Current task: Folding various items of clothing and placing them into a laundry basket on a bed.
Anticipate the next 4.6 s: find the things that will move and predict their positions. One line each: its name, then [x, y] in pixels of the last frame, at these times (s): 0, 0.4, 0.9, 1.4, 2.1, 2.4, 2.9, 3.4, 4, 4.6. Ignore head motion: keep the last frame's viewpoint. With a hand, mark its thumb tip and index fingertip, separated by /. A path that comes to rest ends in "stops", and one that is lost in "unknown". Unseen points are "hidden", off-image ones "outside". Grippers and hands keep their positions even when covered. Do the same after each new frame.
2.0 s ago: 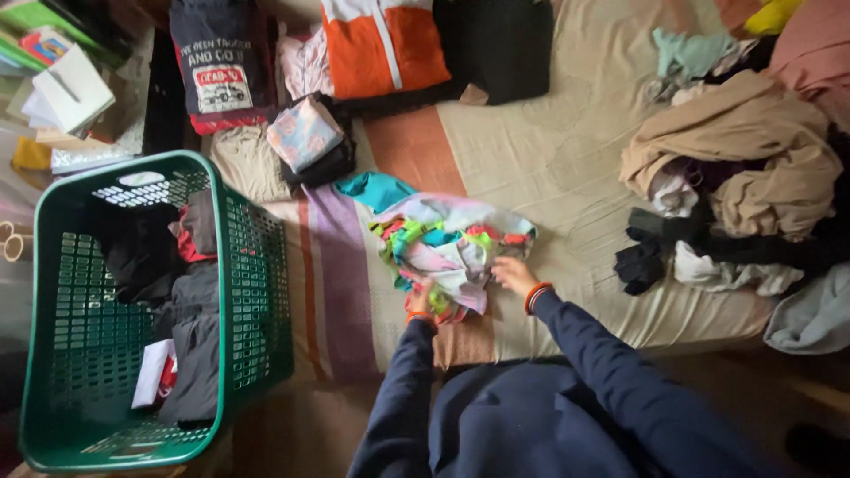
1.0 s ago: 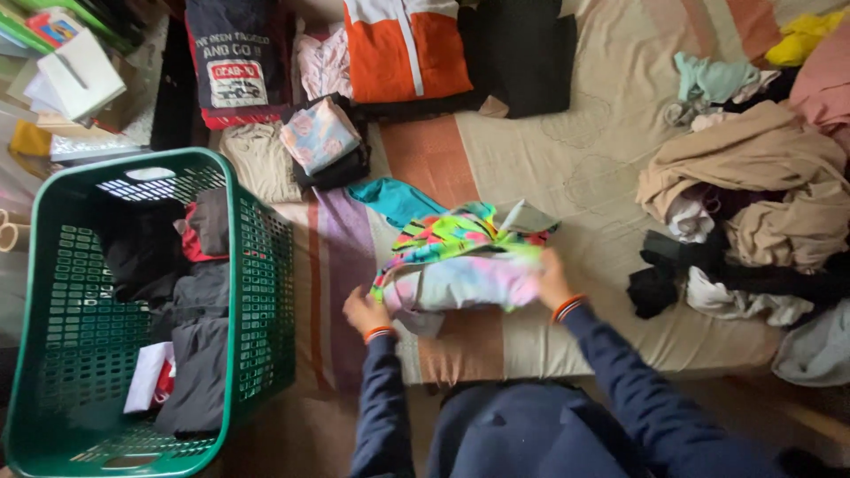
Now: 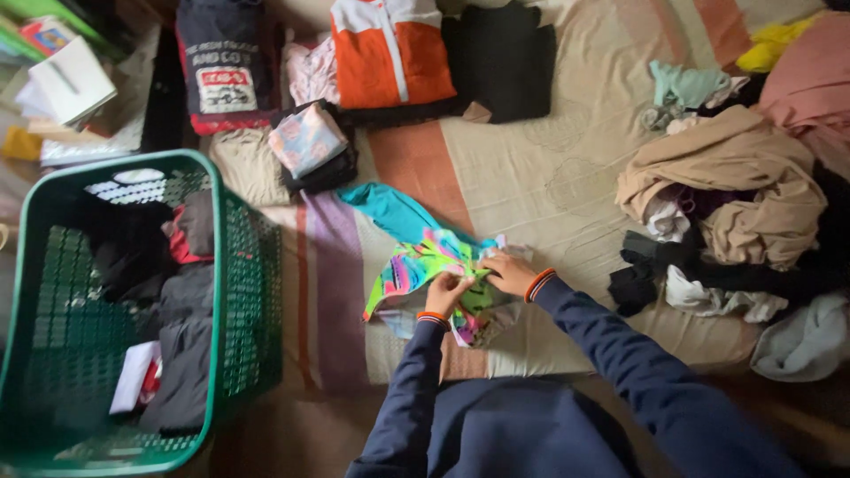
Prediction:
neon multicolored long-sleeved swimsuit with teal shorts: [445, 266] [443, 279] [466, 264] [523, 239] [517, 253] [518, 253] [523, 251] [526, 256] [548, 250] [548, 250]
left hand: [473, 279]/[469, 276] [451, 279]/[451, 292] [484, 254]/[480, 263] [424, 287]/[417, 292] [432, 285]/[419, 275] [446, 281]/[434, 274] [425, 262]/[426, 266] [440, 265]/[446, 266] [484, 289]/[482, 273] [475, 278]/[482, 274]
right hand: [487, 278]/[478, 264] [470, 287]/[463, 274] [495, 250]/[501, 246] [598, 170]/[598, 170] [529, 249]/[532, 239] [482, 282]/[478, 272] [464, 292]/[465, 284] [475, 311]/[475, 301] [489, 282]/[487, 277] [498, 257]/[495, 260]

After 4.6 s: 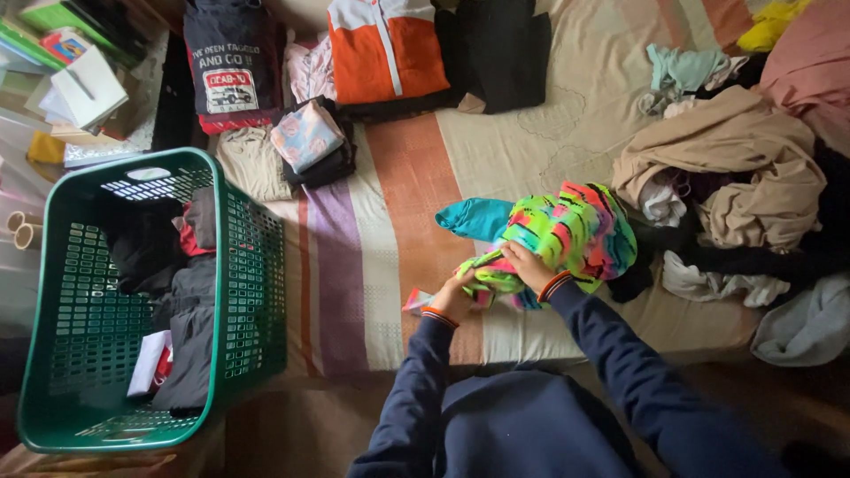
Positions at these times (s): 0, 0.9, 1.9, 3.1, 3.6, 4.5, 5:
neon multicolored long-sleeved swimsuit with teal shorts: [551, 243] [543, 242] [519, 236] [543, 236] [541, 251] [529, 246] [535, 246]
left hand: [477, 272]/[485, 268] [459, 273]/[447, 264] [482, 268]/[480, 267] [510, 259]/[512, 259] [466, 254]/[478, 245] [489, 252]/[491, 254] [462, 253]/[477, 249]
right hand: [501, 251]/[498, 255] [484, 268]/[476, 261] [507, 254]/[499, 249] [526, 276]/[522, 267] [552, 214]/[548, 217] [498, 255]/[503, 241] [506, 248]/[492, 245]

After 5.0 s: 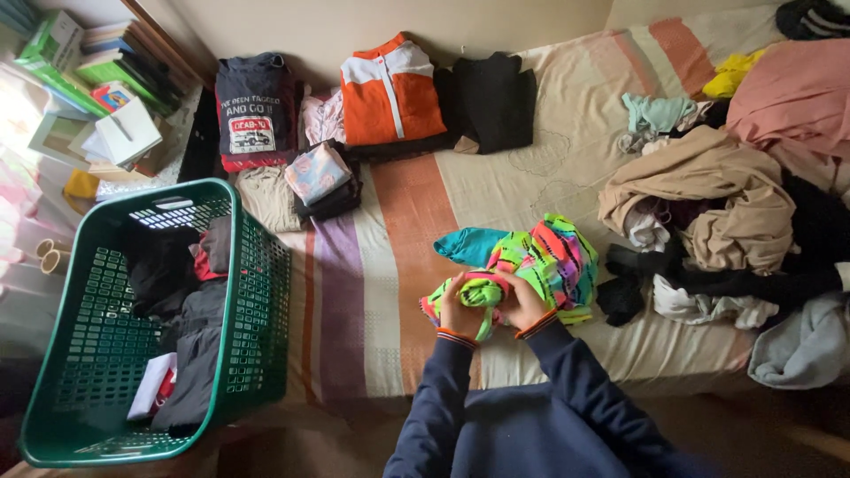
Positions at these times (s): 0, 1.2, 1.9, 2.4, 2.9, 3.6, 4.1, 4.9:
left hand: [459, 276]/[473, 272] [471, 282]/[477, 279] [467, 315]/[459, 312] [497, 240]/[508, 232] [490, 287]/[485, 247] [495, 258]/[501, 261] [481, 266]/[471, 257] [482, 275]/[495, 268]
right hand: [501, 273]/[488, 270] [505, 276]/[494, 273] [551, 226]/[536, 213] [500, 280]/[499, 249] [525, 255]/[518, 245] [530, 254]/[517, 251] [513, 266]/[506, 258] [512, 272]/[515, 259]

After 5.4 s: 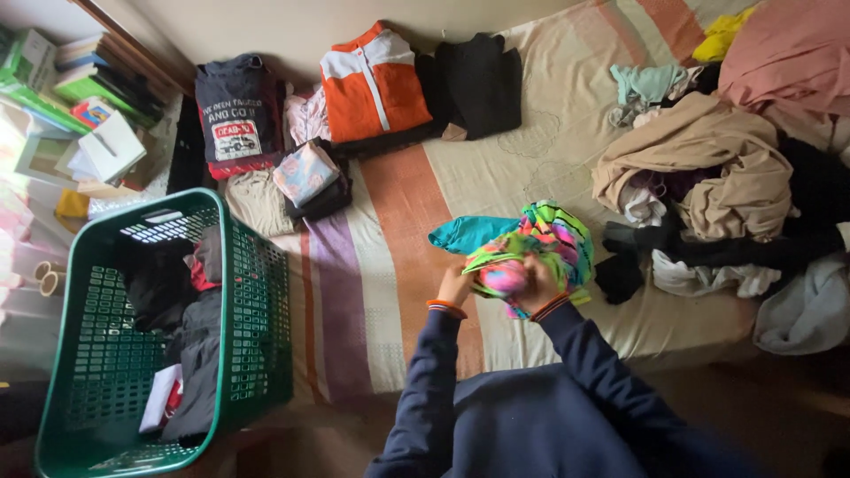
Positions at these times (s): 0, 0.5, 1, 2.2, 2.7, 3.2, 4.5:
left hand: [477, 265]/[483, 267] [457, 253]/[475, 251] [484, 271]/[467, 250] [461, 262]/[473, 264] [473, 271]/[483, 272] [459, 272]/[471, 275] [471, 282]/[471, 265]
right hand: [517, 263]/[499, 254] [488, 264]/[500, 250] [501, 262]/[499, 263] [503, 259]/[499, 256] [508, 250]/[515, 254] [498, 262]/[504, 259] [497, 265]/[490, 267]

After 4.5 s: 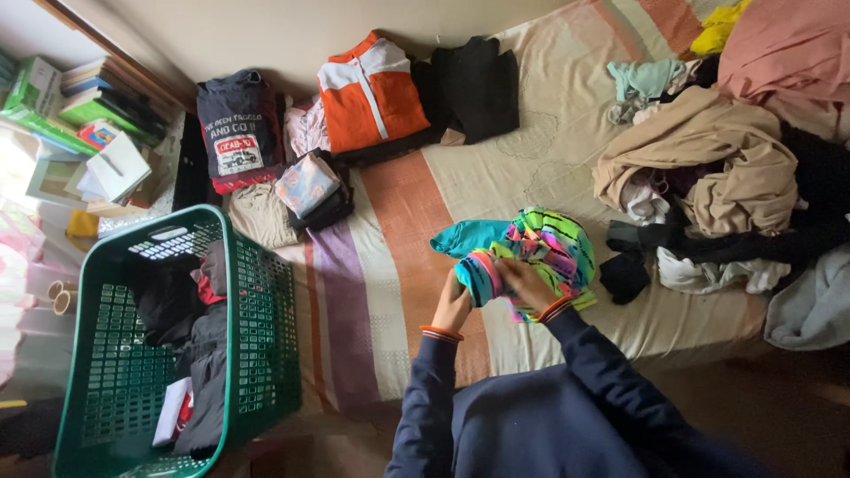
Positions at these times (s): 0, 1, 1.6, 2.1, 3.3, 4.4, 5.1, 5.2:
neon multicolored long-sleeved swimsuit with teal shorts: [529, 258] [530, 255] [525, 255] [525, 257] [525, 255] [520, 262] [503, 255] [492, 259]
left hand: [473, 279]/[473, 262] [454, 271]/[441, 275] [476, 274]/[459, 251] [470, 271]/[471, 266] [458, 264]/[460, 267] [435, 249]/[447, 238] [405, 230]/[400, 218] [360, 240]/[354, 229]
right hand: [499, 261]/[492, 263] [509, 238]/[507, 237] [494, 252]/[497, 240] [508, 243]/[492, 248] [487, 263]/[476, 254] [477, 239]/[485, 220] [451, 269]/[452, 262] [456, 283]/[458, 282]

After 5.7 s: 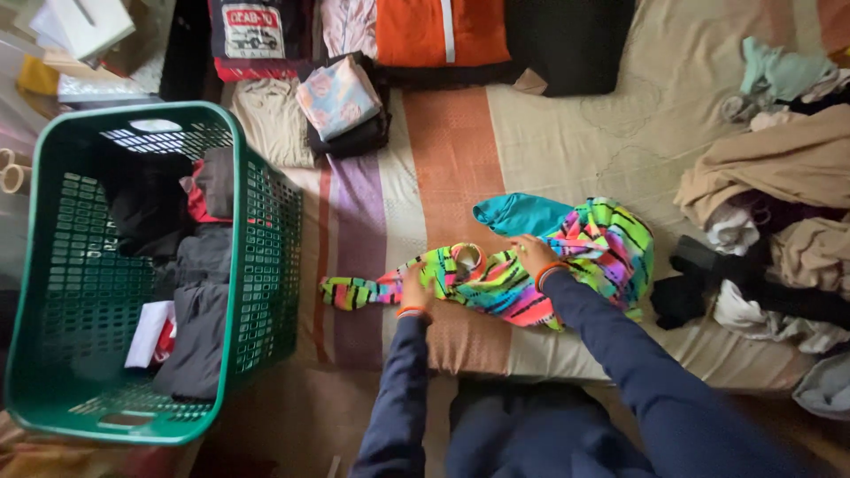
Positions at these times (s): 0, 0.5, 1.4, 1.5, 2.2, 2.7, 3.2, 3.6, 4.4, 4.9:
neon multicolored long-sleeved swimsuit with teal shorts: [538, 266] [532, 245] [601, 256] [594, 248] [464, 109] [572, 166] [553, 200] [562, 205] [641, 98] [627, 117]
left hand: [434, 275]/[425, 257] [417, 234]/[411, 231] [457, 223]/[463, 208] [449, 209]/[454, 185] [205, 63]/[219, 37] [649, 261]/[666, 226] [498, 278]/[493, 269] [444, 255]/[456, 248] [384, 56]/[377, 64] [422, 176]/[404, 163]
right hand: [511, 248]/[508, 242] [549, 230]/[546, 216] [709, 232]/[712, 203] [776, 187]/[769, 160] outside [726, 19]/[719, 15] [657, 260]/[667, 258] [725, 231]/[710, 226] outside outside

